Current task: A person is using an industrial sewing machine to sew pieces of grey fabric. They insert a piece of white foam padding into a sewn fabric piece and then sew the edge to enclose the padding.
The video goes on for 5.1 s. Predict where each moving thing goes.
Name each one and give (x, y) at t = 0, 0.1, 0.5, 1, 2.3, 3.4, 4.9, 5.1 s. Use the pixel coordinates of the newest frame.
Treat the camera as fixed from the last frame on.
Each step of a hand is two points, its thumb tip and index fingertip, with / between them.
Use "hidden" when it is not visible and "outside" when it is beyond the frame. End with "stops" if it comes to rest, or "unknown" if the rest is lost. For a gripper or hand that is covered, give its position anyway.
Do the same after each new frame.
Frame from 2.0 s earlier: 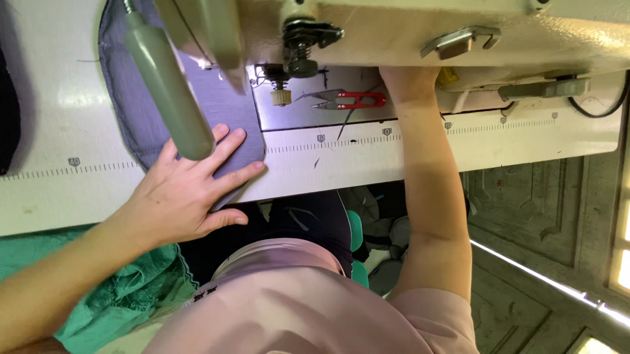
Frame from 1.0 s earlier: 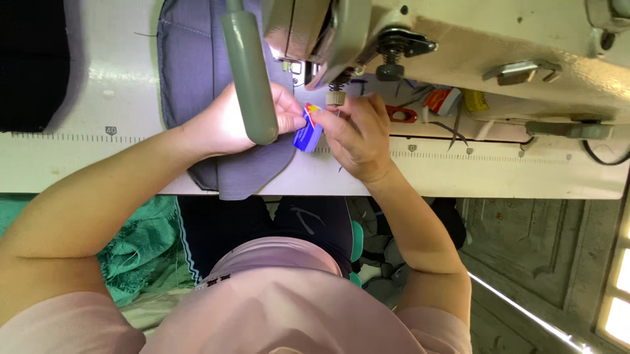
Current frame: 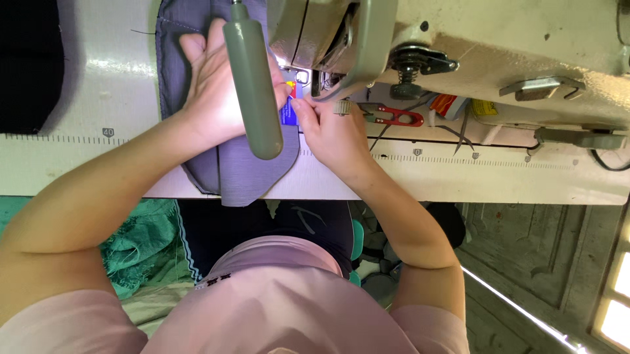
grey fabric piece: (224, 98) (223, 98) (226, 104) (222, 105) (223, 106) (223, 88) (218, 78) (218, 76)
small blue label: (288, 105) (286, 104) (284, 101) (283, 99) (285, 93) (287, 77) stops
left hand: (281, 93)/(272, 97) (282, 93)/(267, 93) (290, 93)/(261, 82) (284, 86)/(256, 60) (283, 100)/(263, 93) (238, 112)/(278, 112) (267, 140)/(276, 123) (274, 129)/(269, 119)
right hand: (298, 107)/(305, 122) (295, 105)/(313, 127) (294, 111)/(312, 100) (294, 108)/(307, 97) (291, 144)/(290, 123) (299, 131)/(290, 125) (292, 151)/(302, 151) (291, 152)/(300, 149)

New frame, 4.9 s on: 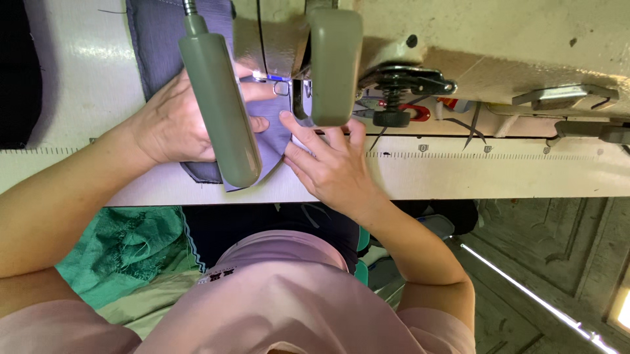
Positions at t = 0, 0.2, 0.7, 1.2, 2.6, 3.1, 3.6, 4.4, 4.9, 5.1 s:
grey fabric piece: (202, 79) (202, 77) (196, 63) (194, 44) (188, 46) stops
red thread snips: (404, 111) (404, 111) (404, 111) (404, 111) (371, 119) (362, 139) (260, 194) (279, 161) (278, 156) (305, 130)
white foam padding: hidden hidden hidden hidden hidden hidden (25, 175) (160, 201) (166, 203) (179, 208)
left hand: (256, 146)/(266, 127) (263, 134)/(257, 123) (257, 117)/(259, 102) (250, 102)/(254, 98) unknown
right hand: (286, 154)/(295, 154) (285, 155)/(294, 152) (277, 145)/(291, 135) (284, 139)/(292, 136) (378, 130)/(377, 118) (367, 142)/(354, 134) (241, 200)/(235, 169) (276, 169)/(264, 153) (273, 166)/(263, 154) (306, 150)/(295, 135)

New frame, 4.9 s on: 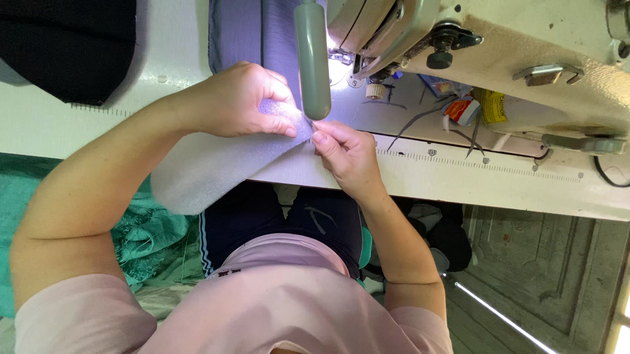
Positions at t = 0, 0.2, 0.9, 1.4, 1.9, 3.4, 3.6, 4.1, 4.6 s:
grey fabric piece: (261, 39) (261, 39) (261, 39) (268, 51) (265, 51) (263, 58) stops
red thread snips: (319, 136) (342, 118) (416, 118) stops
white foam padding: (226, 157) (235, 164) (325, 203) (342, 194) (358, 195) (308, 161) (307, 156) (301, 151) (286, 147)
left hand: (294, 140)/(289, 127) (293, 131)/(285, 123) (303, 146)/(321, 146) (276, 110)/(286, 119) (287, 116)/(283, 115) (280, 149)/(259, 140) (272, 136)/(258, 138) (273, 137)/(259, 147) (269, 134)/(259, 134)
right hand: (317, 139)/(308, 132) (345, 130)/(335, 119) (323, 187)/(318, 188) (353, 162)/(346, 160) (372, 159)/(366, 156) (326, 152)/(323, 150) (322, 135)/(322, 135) (318, 136)/(317, 137) (303, 139)/(316, 130)

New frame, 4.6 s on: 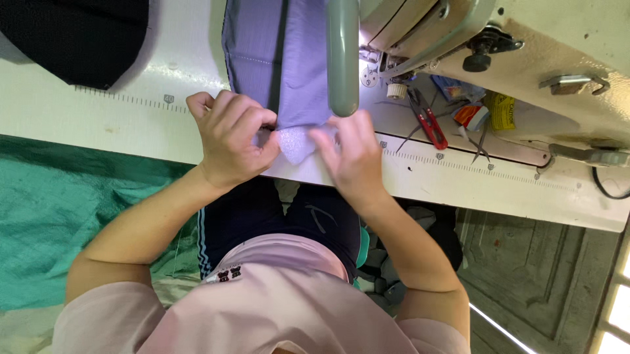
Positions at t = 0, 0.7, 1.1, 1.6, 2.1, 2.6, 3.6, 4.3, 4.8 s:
left hand: (282, 129)/(271, 128) (274, 121)/(262, 131) (276, 121)/(262, 133) (276, 123)/(264, 133) (283, 122)/(268, 131) (280, 126)/(269, 132) (331, 81)/(316, 91) (307, 63)/(295, 74) (324, 90)/(324, 88)
right hand: (314, 136)/(328, 127) (306, 134)/(294, 99) (298, 89)/(294, 85) (298, 75)/(308, 82) (304, 122)/(301, 114) (298, 93)/(296, 93) (302, 154)/(321, 146) (303, 156)/(315, 137) (302, 156)/(311, 129)

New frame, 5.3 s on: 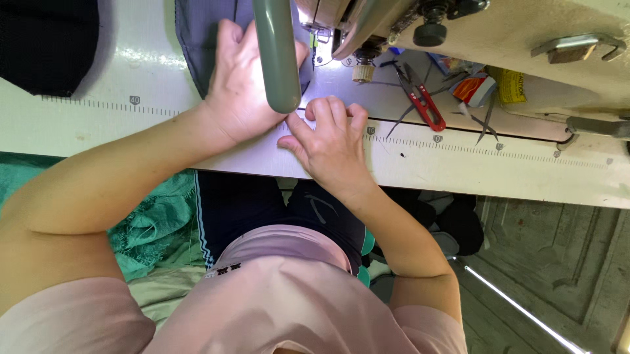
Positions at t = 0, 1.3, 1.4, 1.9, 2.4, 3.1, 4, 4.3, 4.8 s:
grey fabric piece: (231, 29) (231, 26) (229, 24) (229, 27) (227, 29) (230, 30) (229, 23) (228, 16) (229, 23)
left hand: (288, 81)/(294, 72) (290, 95)/(277, 88) (286, 89)/(276, 86) (291, 97)/(299, 85) (301, 93)/(304, 83) (300, 95)/(306, 85) (296, 78)/(304, 66) (306, 100)/(299, 70) (299, 89)/(305, 77)
right hand: (278, 145)/(295, 125) (282, 142)/(289, 118) (282, 142)/(289, 118) (283, 141)/(291, 119) (283, 141)/(292, 120) (287, 133)/(299, 117) (299, 116)/(303, 98) (298, 112)/(306, 98) (303, 113)/(298, 90)

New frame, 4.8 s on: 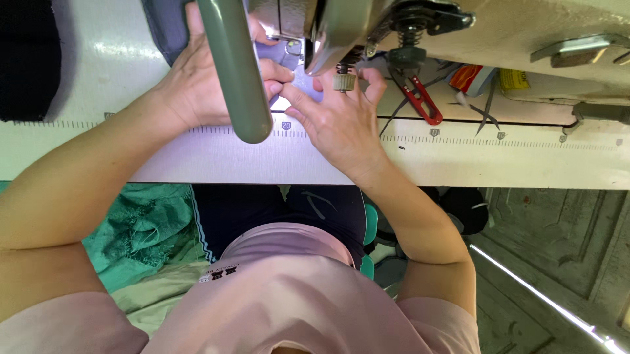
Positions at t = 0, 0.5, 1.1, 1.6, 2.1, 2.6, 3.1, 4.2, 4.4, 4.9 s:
grey fabric piece: (197, 25) (203, 29) (194, 20) (200, 22) (196, 19) (183, 23) (176, 15) (166, 6) (162, 8) (148, 9)
left hand: (282, 90)/(287, 77) (272, 99)/(281, 74) (272, 71)/(292, 71) (269, 85)/(274, 72) (269, 99)/(278, 79) (271, 98)/(283, 60) (273, 100)/(279, 73) (259, 88)/(279, 68) (262, 64)/(283, 65) (264, 78)/(274, 65)
right hand: (289, 114)/(280, 91) (283, 125)/(284, 99) (283, 126)/(294, 113) (280, 124)/(280, 100) (283, 122)/(285, 101) (295, 105)/(292, 79) (285, 122)/(291, 98) (285, 122)/(290, 98) (292, 115)/(290, 91) (277, 127)/(276, 93)

